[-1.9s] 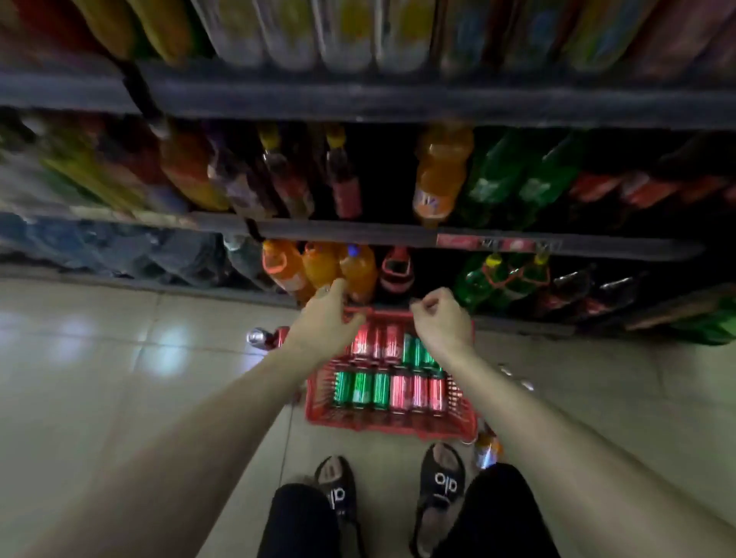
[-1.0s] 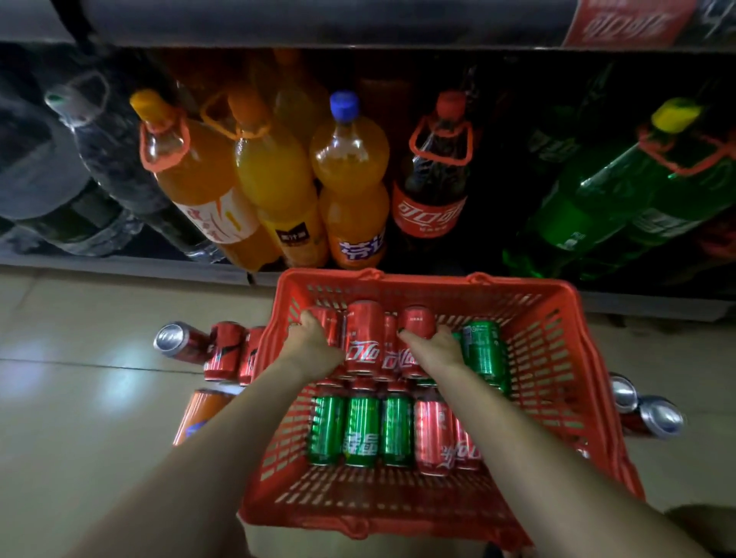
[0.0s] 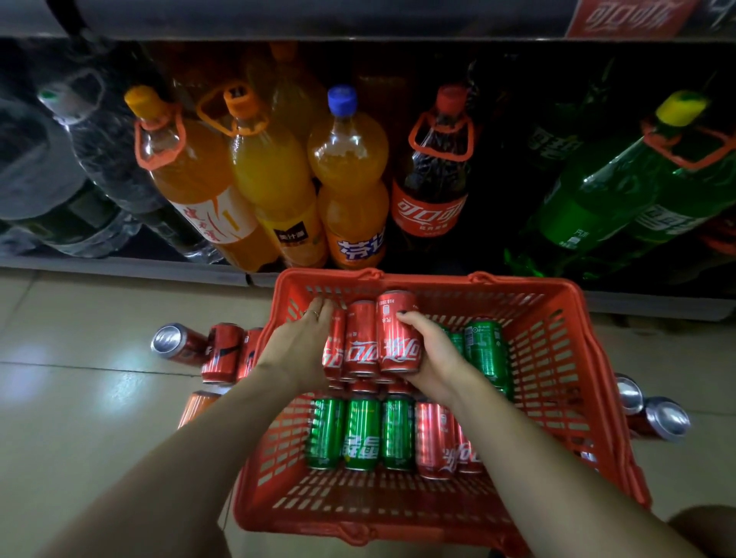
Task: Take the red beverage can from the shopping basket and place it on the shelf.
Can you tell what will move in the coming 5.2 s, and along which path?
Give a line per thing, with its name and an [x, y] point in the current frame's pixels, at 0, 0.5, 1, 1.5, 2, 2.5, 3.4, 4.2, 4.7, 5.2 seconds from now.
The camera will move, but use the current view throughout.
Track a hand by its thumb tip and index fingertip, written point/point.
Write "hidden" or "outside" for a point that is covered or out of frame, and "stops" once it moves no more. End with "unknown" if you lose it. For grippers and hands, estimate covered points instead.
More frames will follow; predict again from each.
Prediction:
bunch of three red cola cans: [368, 338] [376, 334] [380, 335] [390, 334] [421, 276] hidden hidden hidden hidden hidden
left hand: [329, 383]/[329, 293] [336, 381]/[333, 292] [386, 329]/[332, 312] [398, 328]/[378, 310] [440, 294]/[382, 244] unknown
right hand: [393, 317]/[382, 324] [409, 314]/[397, 324] [405, 321]/[393, 333] [408, 320]/[391, 330] [461, 269]/[430, 229] unknown

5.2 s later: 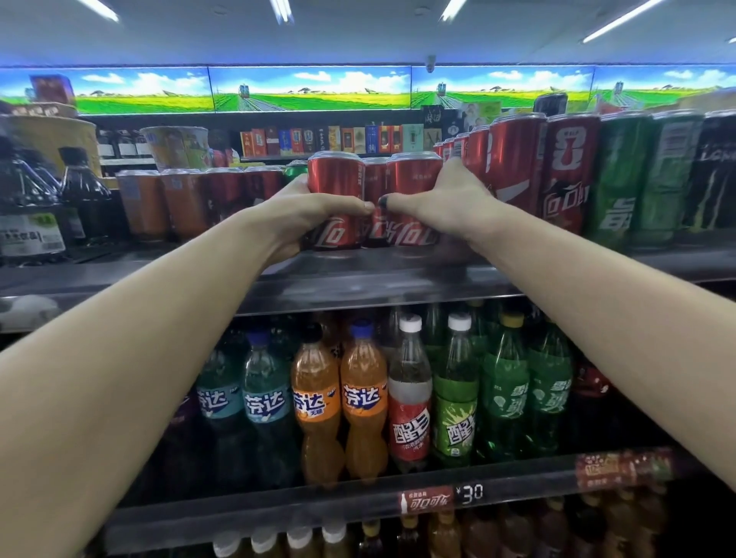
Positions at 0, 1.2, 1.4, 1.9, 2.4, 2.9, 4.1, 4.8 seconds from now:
bunch of three red cola cans: [375, 201] [400, 198] [399, 199] [398, 200] [416, 198] [409, 194] [428, 253] hidden
left hand: [372, 215]/[366, 199] [413, 205]/[400, 203] [417, 206]/[397, 201] [388, 202]/[363, 191] [392, 209]/[405, 207] [394, 226]/[390, 217] [337, 367]/[338, 355] outside
right hand: [375, 200]/[425, 185] [420, 219]/[418, 211] [415, 223]/[412, 217] [441, 207]/[426, 186] [446, 221]/[439, 217] [417, 211]/[425, 208] [394, 387]/[383, 385] outside

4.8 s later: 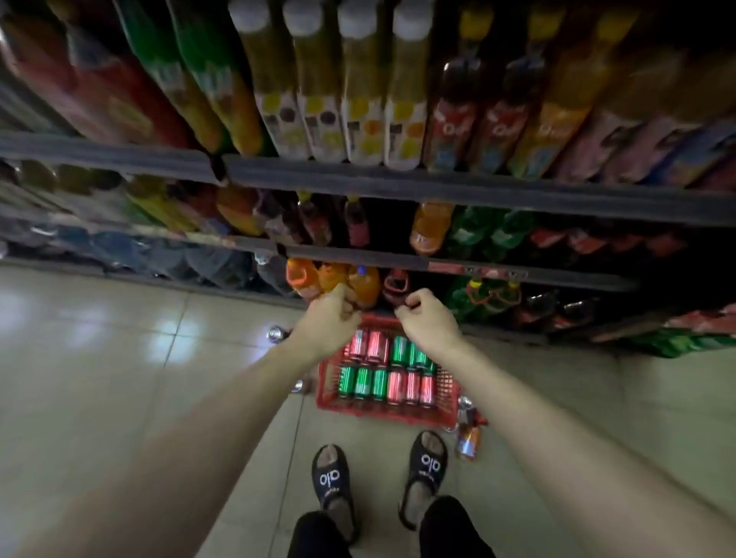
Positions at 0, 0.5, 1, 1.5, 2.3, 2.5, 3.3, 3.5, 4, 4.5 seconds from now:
bunch of three red cola cans: [368, 345] [368, 345] [368, 345] [368, 345] [370, 346] [369, 345] [369, 343] [372, 342] [370, 348] [372, 311]
left hand: [357, 316]/[353, 305] [362, 359]/[360, 349] [371, 354]/[353, 336] [371, 355]/[350, 338] [370, 341]/[354, 336] [370, 341]/[358, 342] [369, 342]/[369, 344] [373, 343]/[370, 343] [373, 350]/[368, 342] [374, 319]/[368, 292]
right hand: [398, 304]/[404, 304] [387, 370]/[396, 369] [380, 379]/[403, 379] [381, 382]/[397, 388] [376, 345]/[379, 342] [370, 341]/[378, 336] [374, 337]/[372, 339] [378, 337]/[373, 340] [374, 344]/[375, 339] [380, 312]/[386, 289]

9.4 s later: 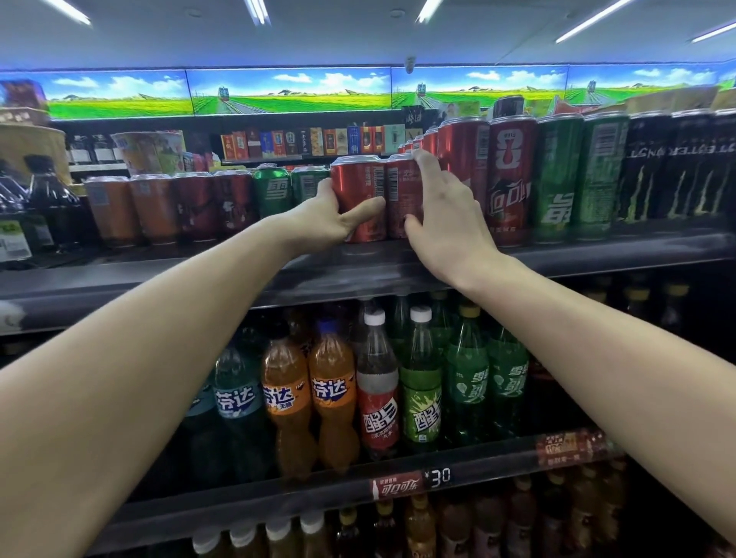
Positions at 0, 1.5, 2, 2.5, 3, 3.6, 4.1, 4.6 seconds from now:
left hand: [386, 198]/[346, 187] [324, 347]/[310, 339] outside outside outside outside outside outside
right hand: [413, 213]/[416, 152] [366, 367]/[365, 345] outside outside outside outside outside outside

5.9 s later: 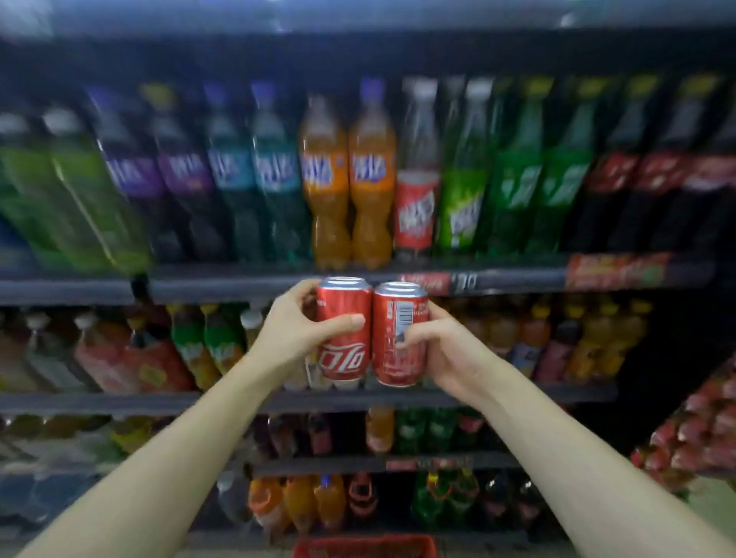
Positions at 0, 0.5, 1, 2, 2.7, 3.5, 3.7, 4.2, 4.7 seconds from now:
red cola can: [344, 329] outside outside outside outside outside outside outside outside
red cola can: [399, 334] outside outside outside outside outside outside outside outside
left hand: [367, 324]/[342, 287] outside outside outside outside outside outside outside outside
right hand: [400, 351]/[378, 306] outside outside outside outside outside outside outside outside

